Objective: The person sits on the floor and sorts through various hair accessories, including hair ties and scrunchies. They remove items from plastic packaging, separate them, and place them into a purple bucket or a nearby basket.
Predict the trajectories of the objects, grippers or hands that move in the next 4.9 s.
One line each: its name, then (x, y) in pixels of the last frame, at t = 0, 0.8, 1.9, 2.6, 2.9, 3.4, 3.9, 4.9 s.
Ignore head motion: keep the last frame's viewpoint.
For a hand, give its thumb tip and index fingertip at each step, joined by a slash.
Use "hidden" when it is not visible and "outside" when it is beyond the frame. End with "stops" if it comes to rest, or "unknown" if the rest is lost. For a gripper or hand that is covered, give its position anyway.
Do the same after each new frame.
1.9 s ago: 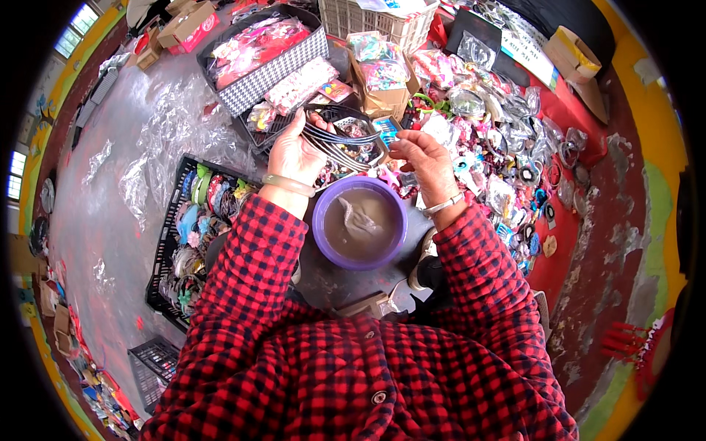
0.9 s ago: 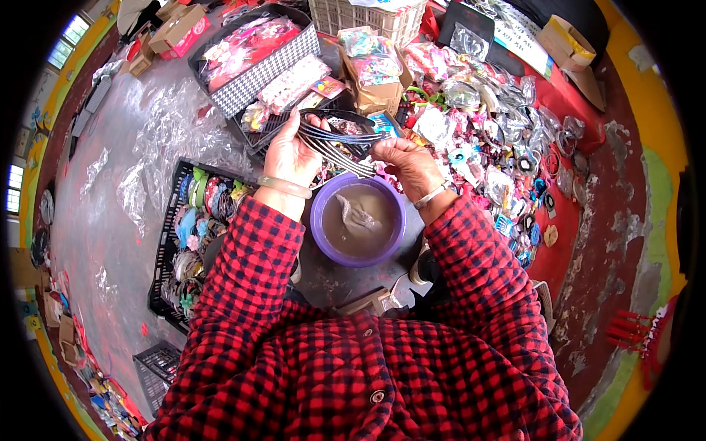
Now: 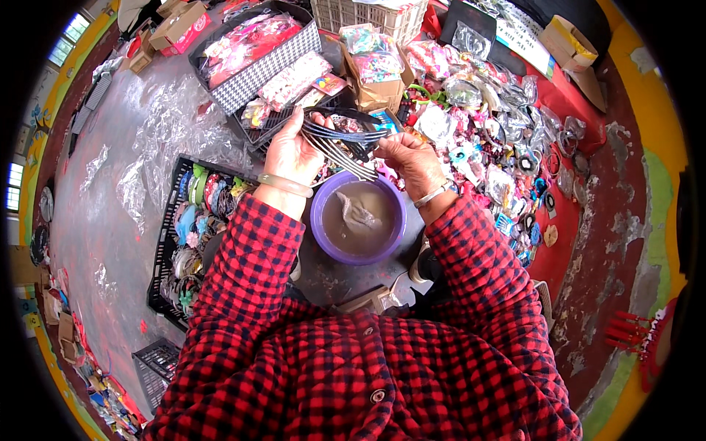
bundle of thin dark headbands: (340, 140) (340, 129) (385, 129) (256, 144) (146, 245) (187, 295) (191, 295) hidden
left hand: (296, 109)/(304, 111) (338, 122)/(345, 123) (380, 154)/(382, 145) (279, 112)/(298, 108) (135, 248)/(141, 238) (194, 305)/(192, 300) (204, 293)/(199, 290) (380, 214)/(380, 214)
right hand: (385, 142)/(383, 142) (388, 137)/(385, 129) (400, 132)/(381, 127) (408, 129)/(387, 129) (396, 141)/(384, 144) (376, 167)/(372, 170) (352, 215)/(353, 221) (514, 231)/(512, 229)

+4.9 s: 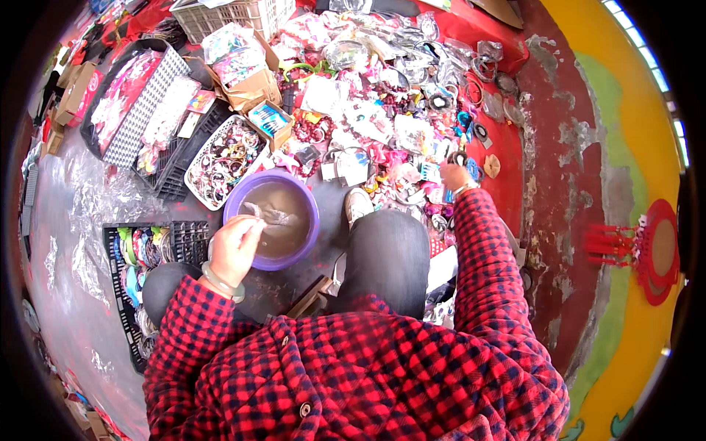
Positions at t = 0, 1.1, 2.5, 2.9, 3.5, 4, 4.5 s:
navy headband with bow and red pom-poms: hidden (373, 170) (200, 186) (193, 205) (212, 192) (233, 195) (168, 224)
left hand: (257, 225)/(260, 223) (268, 221)/(267, 222) (202, 222)/(217, 194) (149, 198)/(162, 183) (169, 192)/(185, 187) (223, 215)/(235, 210) (144, 223)/(175, 215)
right hand: (446, 178)/(444, 176) (384, 159)/(384, 159) (231, 223)/(210, 211) (223, 194)/(219, 160) (239, 164)/(226, 171) (244, 162)/(233, 166) (275, 225)/(267, 213)

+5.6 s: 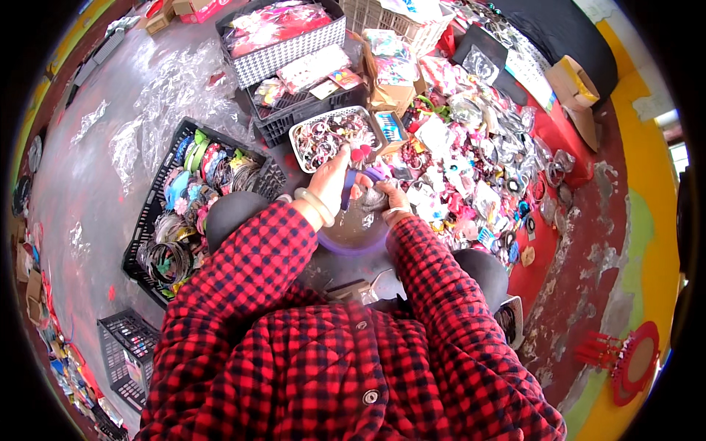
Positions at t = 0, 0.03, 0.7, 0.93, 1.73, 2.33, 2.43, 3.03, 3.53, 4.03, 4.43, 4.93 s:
gray cleaning cloth: (372, 200) (372, 200) (373, 192) (370, 189) (366, 194) (364, 197) (362, 193) (366, 186) (366, 183) (362, 186) stops
left hand: (344, 147)/(361, 157) (347, 148)/(364, 158) (352, 156)/(357, 164) (360, 160)/(365, 168) (354, 154)/(358, 160) stops
right hand: (379, 181)/(376, 181) (380, 181)/(376, 180) (394, 174)/(375, 176) (389, 171)/(375, 171) (364, 183)/(362, 189) (366, 177)/(361, 186) (365, 176)/(359, 184) (363, 180)/(362, 173) (362, 177)/(358, 172) (356, 182)/(357, 177) (354, 174)/(355, 187) (355, 180)/(355, 190)

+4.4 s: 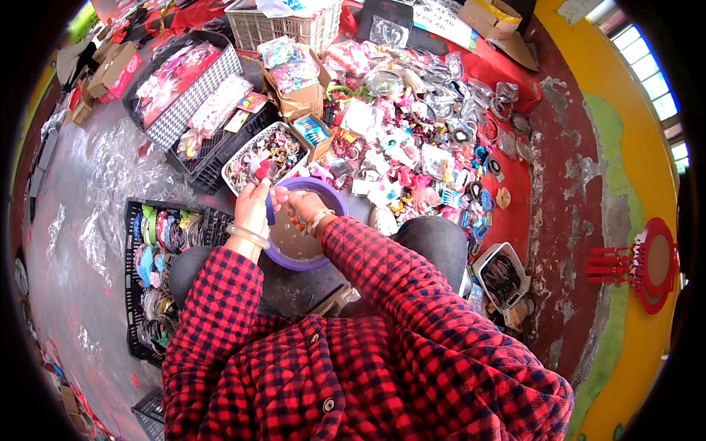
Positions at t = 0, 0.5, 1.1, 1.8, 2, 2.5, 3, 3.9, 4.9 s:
navy headband with bow and red pom-poms: (265, 183) (267, 182) (251, 172) (221, 161) (226, 155) (254, 156) (289, 185) (299, 190) (283, 170)
gray cleaning cloth: (289, 206) (290, 207) (296, 187) (298, 179) (293, 175) (328, 140) (289, 177) (302, 181) (347, 150)
left hand: (265, 178)/(271, 181) (266, 178)/(273, 182) (269, 176)/(268, 171) (245, 173)/(235, 160) (249, 172)/(239, 156) (255, 161)/(266, 159) (296, 194)/(300, 199) (307, 204)/(305, 216) (288, 179)/(290, 182)
right hand: (281, 195)/(287, 206) (285, 199)/(289, 208) (300, 163)/(293, 166) (322, 168)/(318, 165) (328, 154)/(323, 154) (366, 110)/(354, 96) (285, 190)/(278, 164) (289, 166)/(290, 164) (378, 106)/(361, 103)

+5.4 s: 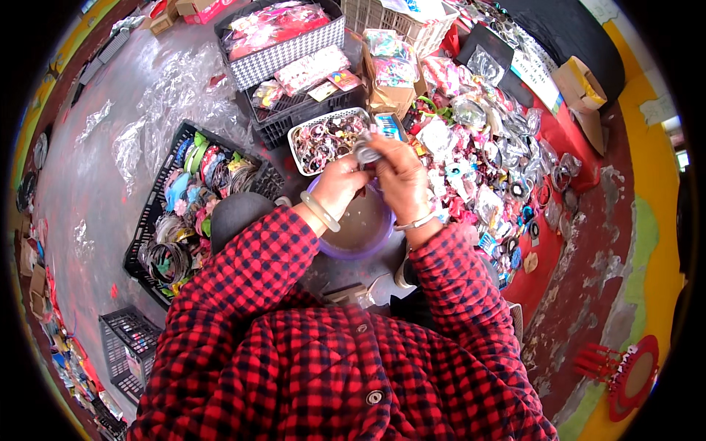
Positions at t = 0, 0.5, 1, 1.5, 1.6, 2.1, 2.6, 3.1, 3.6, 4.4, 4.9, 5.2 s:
navy headband with bow and red pom-poms: (363, 165) (354, 151) (359, 147) (372, 148) (367, 148) (383, 168) (378, 155) (369, 150) (367, 151) (363, 179) (378, 174) (369, 179)
gray cleaning cloth: (370, 155) (376, 175) (394, 181) (407, 180) (415, 164) (395, 166) (393, 187) (390, 190) (380, 184) (373, 170) (408, 129) (367, 165)
left hand: (371, 173)/(375, 165) (350, 160)/(358, 135) (355, 144)/(365, 139) (376, 174)/(382, 152) (372, 166)/(376, 148) (379, 186)/(384, 180) (371, 169)/(377, 154) (367, 165)/(372, 149) (366, 167)/(371, 150) (368, 175)/(377, 168) (375, 182)/(384, 174) (372, 184)/(379, 178)
right hand: (381, 158)/(374, 141) (386, 166)/(379, 151) (401, 155)/(400, 141) (411, 144)/(409, 134) (419, 141)/(419, 128) (403, 145)/(403, 135) (402, 147)/(404, 138) (394, 154)/(390, 146) (382, 159)/(378, 147) (376, 162)/(375, 142) (427, 131)/(418, 125) (378, 160)/(376, 144)

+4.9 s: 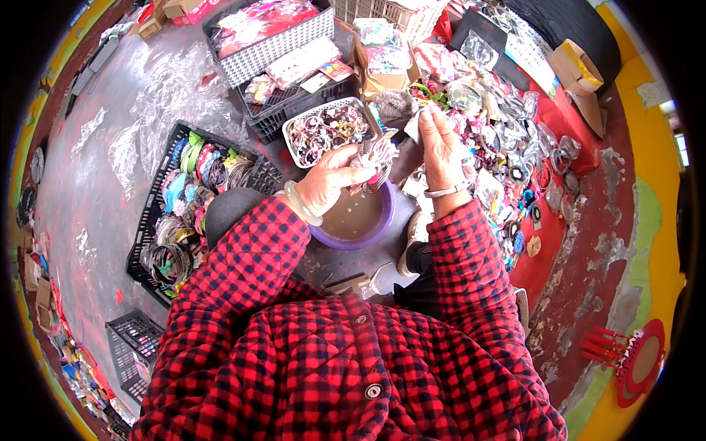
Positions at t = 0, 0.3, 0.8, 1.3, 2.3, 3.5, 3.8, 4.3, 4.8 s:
gray cleaning cloth: (402, 114) (361, 152) (386, 133) (400, 133) (376, 167) (386, 178) (385, 185) (380, 184) (390, 171)
left hand: (370, 169)/(379, 160) (368, 171)/(375, 165) (379, 178)/(381, 161) (379, 178)/(375, 149) (377, 187)/(370, 138) (363, 163)/(362, 160) (359, 158)/(359, 158) (358, 154)/(356, 156) (354, 148)/(353, 153)
right hand: (421, 115)/(412, 110) (372, 146)/(369, 130) (401, 130)/(393, 121) (406, 121)/(401, 118) (372, 143)/(386, 151) (379, 164)/(374, 151) (374, 160)/(371, 151) (373, 145)/(370, 138) (392, 138)/(395, 129)

